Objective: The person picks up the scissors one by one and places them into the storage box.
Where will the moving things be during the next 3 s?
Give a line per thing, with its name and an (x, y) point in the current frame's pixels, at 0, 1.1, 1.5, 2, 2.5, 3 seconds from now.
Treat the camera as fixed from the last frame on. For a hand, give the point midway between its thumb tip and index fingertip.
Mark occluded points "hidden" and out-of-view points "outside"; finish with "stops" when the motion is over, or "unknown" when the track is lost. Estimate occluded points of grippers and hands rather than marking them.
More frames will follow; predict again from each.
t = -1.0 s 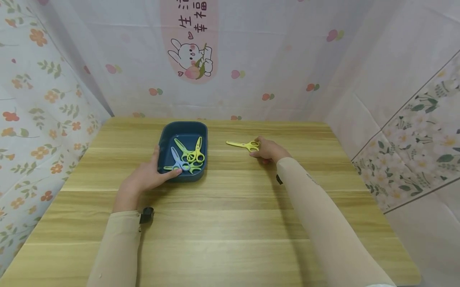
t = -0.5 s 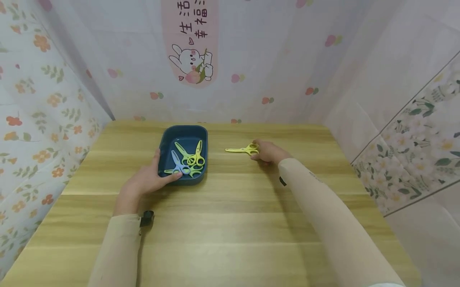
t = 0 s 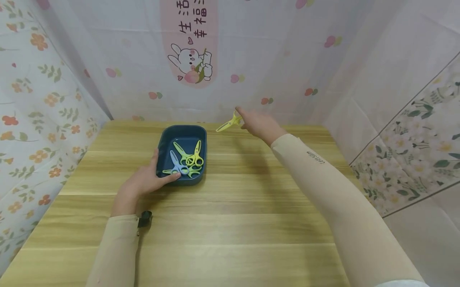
yellow scissors: (230, 123) (177, 150) stops
right hand: (241, 120) (184, 138) (194, 133) (203, 135) (228, 138) (254, 148)

